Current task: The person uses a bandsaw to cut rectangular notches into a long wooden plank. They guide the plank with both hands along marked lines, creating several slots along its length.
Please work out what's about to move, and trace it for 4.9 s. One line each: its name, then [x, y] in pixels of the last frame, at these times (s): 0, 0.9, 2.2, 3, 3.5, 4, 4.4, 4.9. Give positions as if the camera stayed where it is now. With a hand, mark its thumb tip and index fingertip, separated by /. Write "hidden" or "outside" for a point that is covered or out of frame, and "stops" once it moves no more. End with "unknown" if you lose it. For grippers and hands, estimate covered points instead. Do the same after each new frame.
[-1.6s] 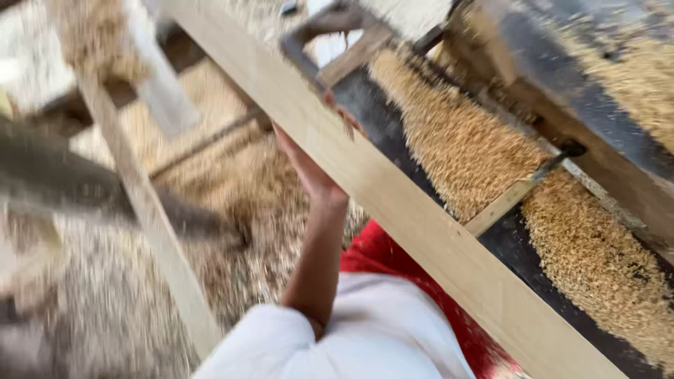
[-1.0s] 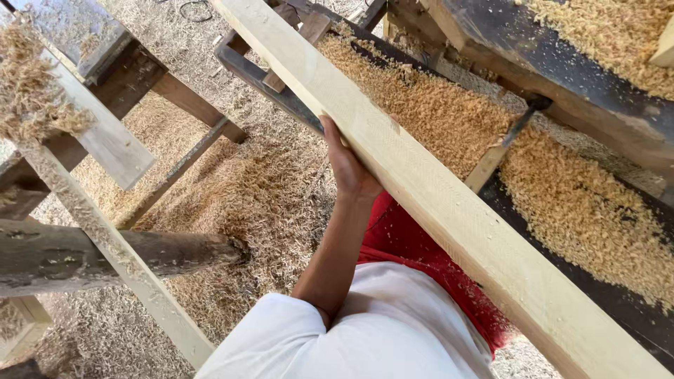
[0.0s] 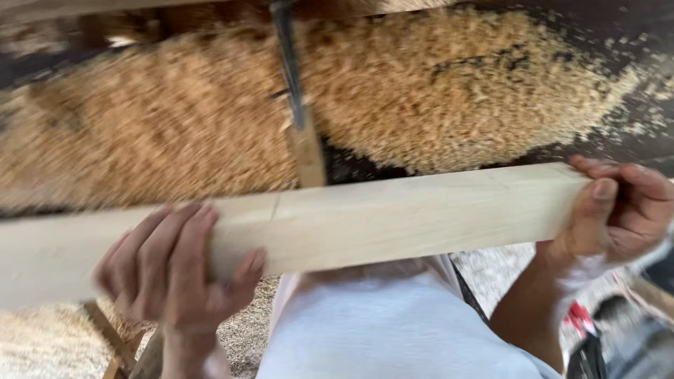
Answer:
long pale wooden plank: [290, 232] [197, 206] [109, 189] [98, 185] [84, 175] [82, 199] [101, 194] [116, 193]
left hand: [255, 244]/[210, 211] [203, 263]/[100, 181] [144, 252]/[53, 182] [153, 229]/[53, 174] [145, 217]/[52, 164] [158, 230]/[68, 166] [154, 228]/[70, 178] [153, 240]/[78, 188]
right hand: [613, 176]/[628, 172] [487, 169]/[504, 163] [366, 145]/[378, 137] [367, 121]/[379, 113] [371, 102]/[383, 96] [370, 110]/[378, 102] [378, 131]/[387, 126] [389, 127]/[400, 130]

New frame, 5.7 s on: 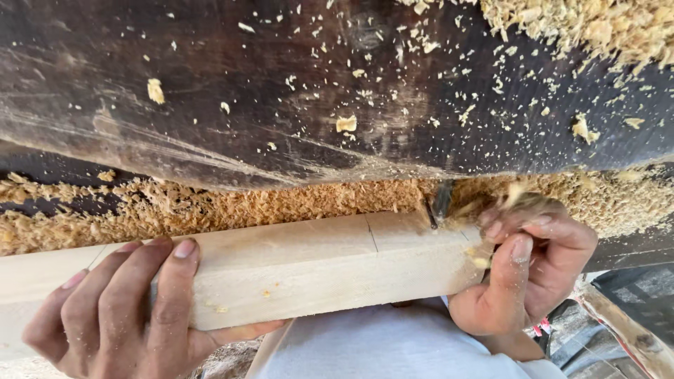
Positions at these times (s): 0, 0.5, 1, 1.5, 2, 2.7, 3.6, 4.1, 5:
long pale wooden plank: [247, 276] [239, 275] [250, 283] [254, 275] [254, 274] [263, 281] [262, 267] [261, 283] [273, 268]
left hand: [248, 304]/[184, 253] [275, 301]/[180, 243] [270, 309]/[200, 254] [248, 283]/[196, 249] [282, 301]/[192, 244] [270, 292]/[214, 254] [291, 296]/[200, 240] [293, 312]/[219, 254] [293, 306]/[218, 246]
right hand: [522, 235]/[531, 230] [510, 244]/[529, 228] [521, 248]/[527, 239] [527, 240]/[530, 229] [512, 246]/[528, 227] [528, 255]/[535, 245] [553, 241]/[549, 228] [535, 251]/[535, 240] [565, 245]/[557, 229]

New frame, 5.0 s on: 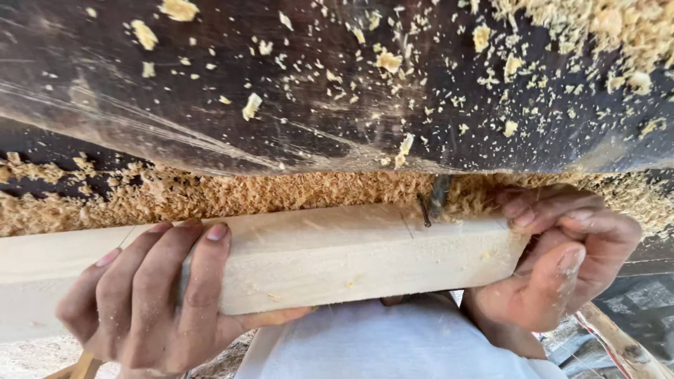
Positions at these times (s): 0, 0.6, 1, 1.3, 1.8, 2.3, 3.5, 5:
long pale wooden plank: [265, 261] [260, 276] [265, 273] [268, 272] [267, 256] [271, 275] [274, 255] [259, 274]
left hand: [286, 302]/[210, 237] [302, 311]/[228, 241] [310, 308]/[232, 243] [312, 298]/[233, 243] [311, 291]/[225, 230] [310, 314]/[240, 240] [326, 292]/[241, 217] [298, 306]/[217, 228]
right hand: [565, 248]/[557, 233] [546, 248]/[546, 233] [552, 254]/[552, 241] [559, 245]/[559, 232] [570, 234]/[569, 221] [559, 248]/[563, 233] [561, 232]/[566, 214] [538, 246]/[547, 231]

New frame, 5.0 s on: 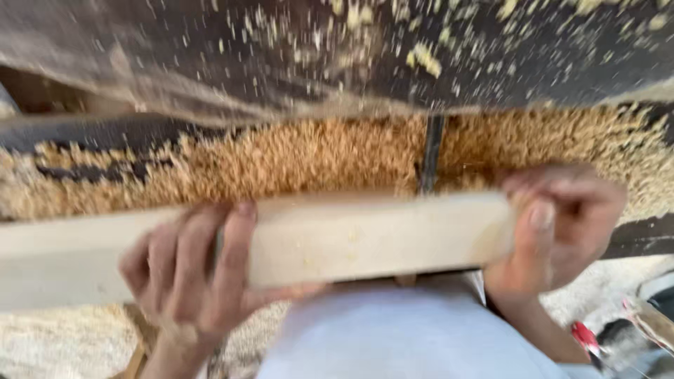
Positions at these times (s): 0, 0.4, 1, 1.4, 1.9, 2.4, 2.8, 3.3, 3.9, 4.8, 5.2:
long pale wooden plank: [272, 242] [257, 245] [256, 237] [252, 242] [237, 241] [238, 228] [231, 233] [253, 230] [285, 229] [242, 243] [242, 231]
left hand: [311, 278]/[235, 204] [295, 278]/[223, 207] [293, 276]/[221, 211] [285, 274]/[212, 209] [273, 275]/[200, 210] [274, 272]/[196, 205] [266, 277]/[191, 210] [300, 265]/[225, 197] [332, 270]/[259, 201] [262, 282]/[189, 222] [263, 264]/[179, 207]
right hand: [545, 206]/[556, 192] [528, 209]/[539, 198] [524, 186]/[536, 183] [519, 193]/[537, 186] [505, 195]/[525, 194] [493, 198]/[517, 196] [498, 188]/[514, 190] [528, 169]/[549, 173] [559, 201]/[560, 178] [493, 212]/[491, 204] [523, 188]/[522, 181]

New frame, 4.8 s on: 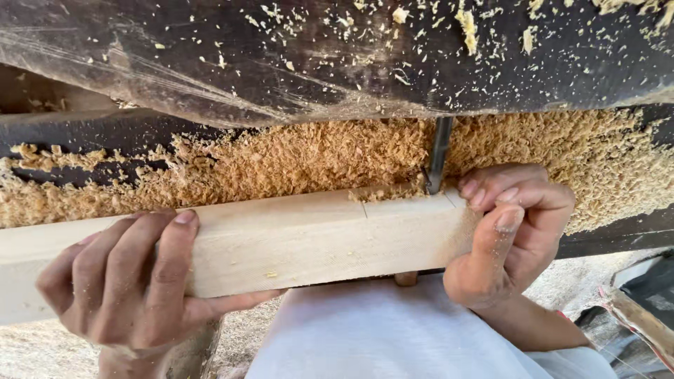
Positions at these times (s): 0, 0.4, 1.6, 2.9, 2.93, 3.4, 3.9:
long pale wooden plank: [242, 247] [242, 235] [229, 255] [312, 278] [315, 276] [347, 265] [285, 256]
left hand: [262, 287]/[183, 226] [262, 268]/[172, 211] [262, 283]/[186, 220] [317, 315]/[218, 237] [320, 314]/[228, 239] [351, 311]/[278, 245] [325, 300]/[246, 227]
right hand: [500, 211]/[495, 203] [529, 187]/[526, 180] [499, 207]/[501, 201] [504, 280]/[561, 252] [502, 280]/[559, 250] [489, 289]/[550, 242] [480, 276]/[526, 213]

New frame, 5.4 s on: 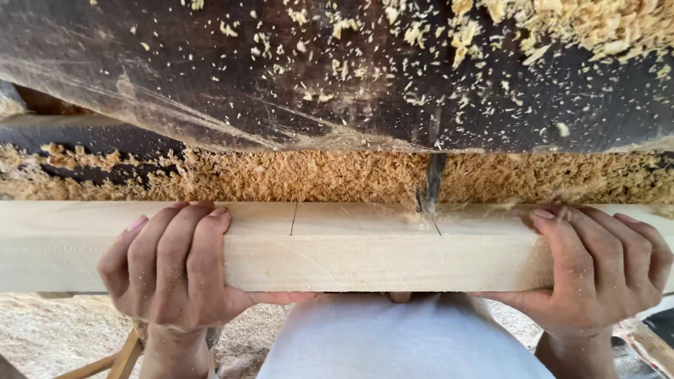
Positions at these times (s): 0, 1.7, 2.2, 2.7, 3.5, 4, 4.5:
long pale wooden plank: [337, 247] hidden [290, 226] [329, 254] [335, 254] [343, 250] [338, 228]

